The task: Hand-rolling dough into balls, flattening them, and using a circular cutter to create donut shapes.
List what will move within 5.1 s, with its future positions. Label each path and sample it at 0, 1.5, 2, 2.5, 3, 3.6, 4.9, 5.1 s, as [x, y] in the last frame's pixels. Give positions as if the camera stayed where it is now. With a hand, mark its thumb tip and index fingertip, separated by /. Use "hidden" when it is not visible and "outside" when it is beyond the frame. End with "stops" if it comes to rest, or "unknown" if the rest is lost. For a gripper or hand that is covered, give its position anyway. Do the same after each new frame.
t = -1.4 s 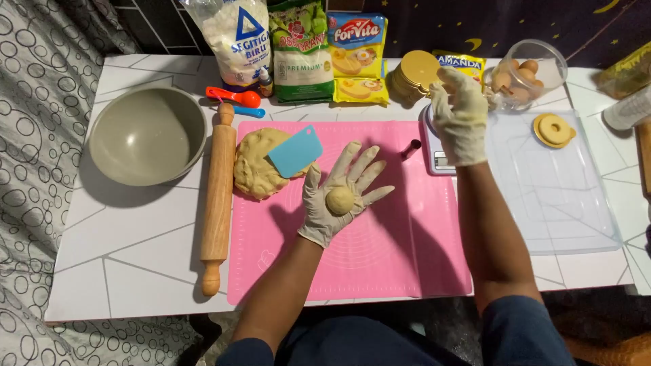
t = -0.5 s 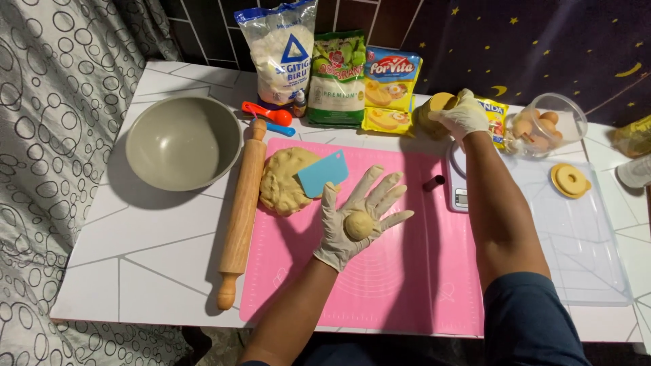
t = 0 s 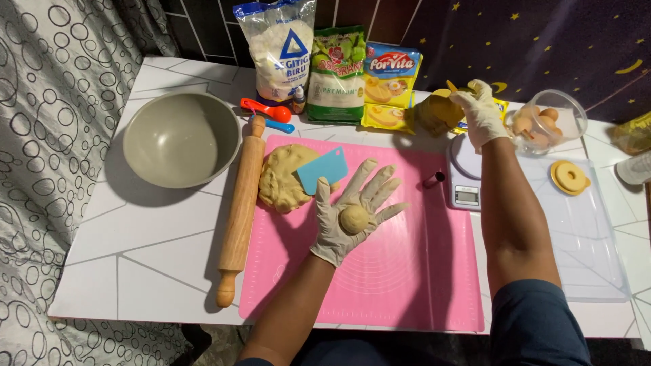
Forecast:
small dough ball: [354, 219] [392, 223] [383, 225] [374, 227] stops
round gold cake board: [454, 91] [371, 227] stops
left hand: [319, 180]/[374, 160] [340, 194]/[340, 175] [364, 200]/[357, 173] [357, 201]/[359, 181] [358, 236]/[359, 205] [358, 238]/[357, 213] [357, 231]/[351, 206] [360, 232]/[351, 205]
right hand: [448, 91]/[467, 83] [383, 227]/[390, 204] [361, 237]/[361, 208] [377, 250]/[391, 209] [365, 264]/[372, 217] [365, 262]/[370, 218] [359, 262]/[365, 219] [366, 252]/[365, 216]

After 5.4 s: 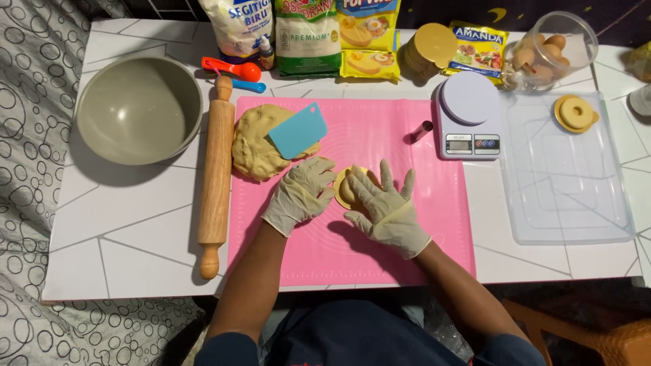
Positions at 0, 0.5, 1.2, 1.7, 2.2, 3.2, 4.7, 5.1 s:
right hand: [347, 216]/[349, 176] [347, 209]/[346, 176] [335, 216]/[343, 178] [339, 221]/[342, 185] [342, 227]/[344, 191] [353, 214]/[352, 183] [337, 222]/[338, 187] [340, 228]/[343, 190]

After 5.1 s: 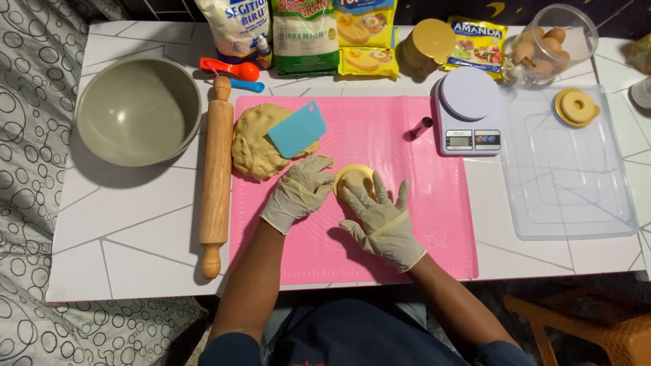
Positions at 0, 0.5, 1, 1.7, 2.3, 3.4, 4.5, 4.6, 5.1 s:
right hand: [341, 225]/[344, 187] [345, 224]/[345, 189] [344, 217]/[344, 183] [346, 203]/[344, 172] [355, 202]/[350, 172] [340, 207]/[336, 176] [354, 217]/[349, 185] [355, 216]/[351, 182] [359, 207]/[355, 177]

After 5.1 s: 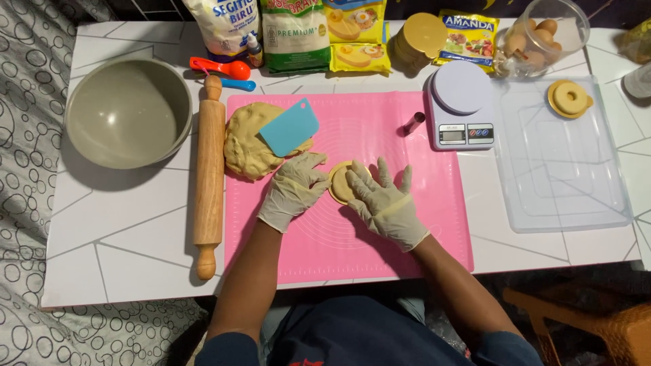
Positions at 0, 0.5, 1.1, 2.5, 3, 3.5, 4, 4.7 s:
right hand: [354, 205]/[349, 175] [352, 196]/[345, 169] [338, 196]/[335, 168] [339, 220]/[341, 184] [343, 214]/[343, 180] [335, 205]/[335, 172] [335, 201]/[337, 169] [347, 214]/[346, 179]

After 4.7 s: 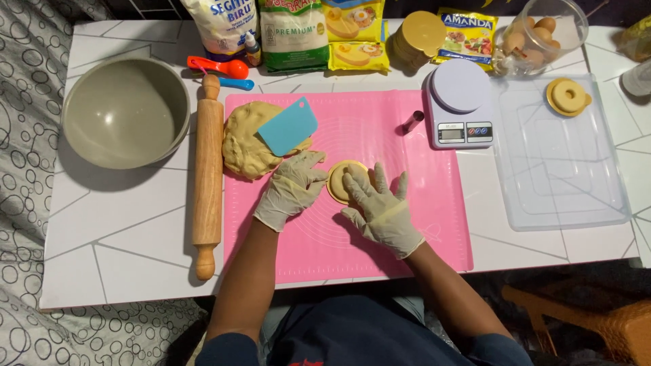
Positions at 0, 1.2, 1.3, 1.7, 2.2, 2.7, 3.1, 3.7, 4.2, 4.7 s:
left hand: [327, 184]/[328, 179] [332, 183]/[328, 175] [331, 183]/[327, 175] [328, 183]/[326, 174] [330, 185]/[329, 175] [330, 183]/[329, 165] [333, 184]/[330, 166] [323, 189]/[329, 176] [324, 190]/[330, 175] [333, 193]/[329, 162]
right hand: [346, 213]/[345, 178] [338, 223]/[341, 182] [336, 221]/[339, 180] [338, 223]/[339, 181] [337, 226]/[339, 187] [328, 209]/[332, 173] [328, 206]/[332, 169] [325, 218]/[329, 174] [329, 225]/[332, 180] [331, 231]/[337, 188]

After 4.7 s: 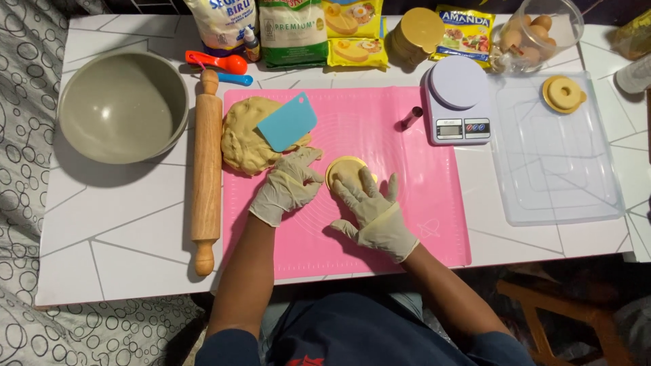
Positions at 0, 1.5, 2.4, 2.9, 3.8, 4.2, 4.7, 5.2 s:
right hand: [331, 226]/[336, 184] [342, 194]/[343, 159] [344, 201]/[349, 165] [346, 210]/[350, 170] [338, 204]/[341, 166] [336, 196]/[338, 158] [325, 211]/[329, 168] [329, 219]/[333, 173]

